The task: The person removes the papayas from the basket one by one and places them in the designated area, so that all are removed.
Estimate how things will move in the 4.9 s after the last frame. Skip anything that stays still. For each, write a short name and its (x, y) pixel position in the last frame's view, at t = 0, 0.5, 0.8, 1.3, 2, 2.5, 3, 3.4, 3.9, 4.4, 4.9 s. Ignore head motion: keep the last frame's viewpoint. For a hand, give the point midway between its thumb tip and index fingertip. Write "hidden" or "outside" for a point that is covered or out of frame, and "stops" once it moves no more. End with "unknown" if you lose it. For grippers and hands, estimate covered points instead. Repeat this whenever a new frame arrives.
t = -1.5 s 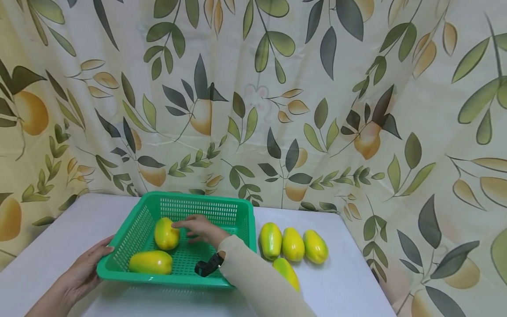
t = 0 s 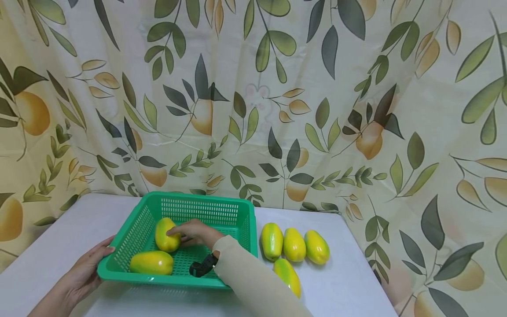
yellow-green papaya: (167, 235) (167, 236) (169, 235) (175, 234) (178, 232) (176, 232) (183, 233) (192, 236) (198, 242) (205, 245) (208, 250)
right hand: (180, 233) (180, 234) (182, 234) (186, 233) (190, 230) (188, 230) (194, 231) (203, 236) (211, 238) (219, 240) (223, 244)

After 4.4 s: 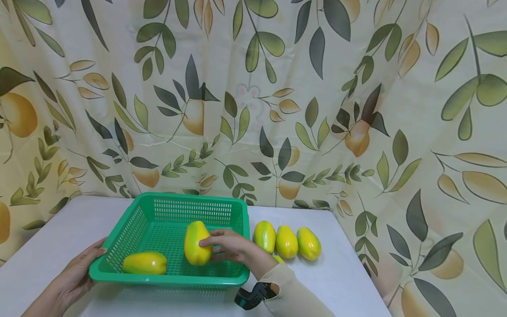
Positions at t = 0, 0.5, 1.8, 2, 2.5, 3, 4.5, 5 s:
yellow-green papaya: (198, 243) (201, 248) (221, 250) (228, 249) (251, 248) (277, 251) (303, 267) (304, 275)
right hand: (212, 239) (216, 242) (237, 243) (244, 242) (268, 243) (294, 247) (318, 264) (320, 271)

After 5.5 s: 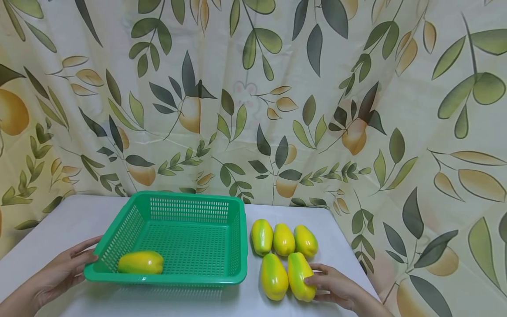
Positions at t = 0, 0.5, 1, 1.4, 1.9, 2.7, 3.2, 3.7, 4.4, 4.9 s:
right hand: (316, 272) (316, 276) (316, 275) (318, 274) (321, 263) (281, 241) (246, 233) (215, 237) (189, 246) (177, 247)

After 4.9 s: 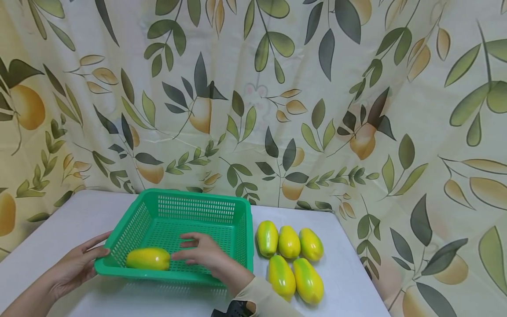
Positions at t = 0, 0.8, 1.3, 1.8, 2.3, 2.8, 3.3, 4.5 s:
yellow-green papaya: (148, 259) (148, 259) (148, 259) (148, 259) (149, 259) (149, 258) (149, 258) (157, 252)
right hand: (185, 245) (177, 246) (173, 250) (172, 253) (170, 257) (169, 257) (170, 257) (176, 251)

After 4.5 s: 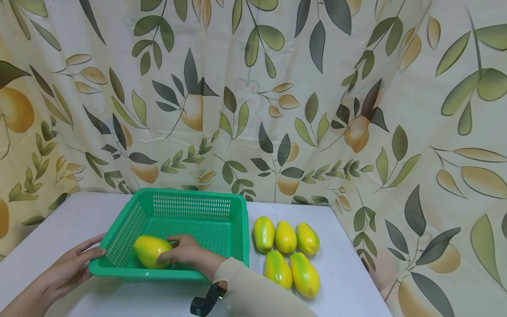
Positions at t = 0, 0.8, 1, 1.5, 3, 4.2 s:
yellow-green papaya: (153, 252) (170, 243) (170, 242) (171, 239) (200, 240) (219, 246)
right hand: (172, 249) (186, 243) (187, 243) (188, 240) (216, 241) (235, 242)

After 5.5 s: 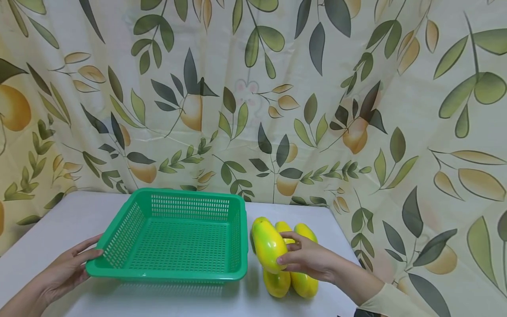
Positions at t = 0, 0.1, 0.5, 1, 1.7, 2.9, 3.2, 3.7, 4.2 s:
yellow-green papaya: (269, 247) (274, 247) (291, 250) (310, 249) (327, 260) (329, 270) (328, 275) (329, 279) (328, 279)
right hand: (287, 247) (292, 247) (309, 250) (328, 250) (345, 261) (345, 272) (344, 275) stops

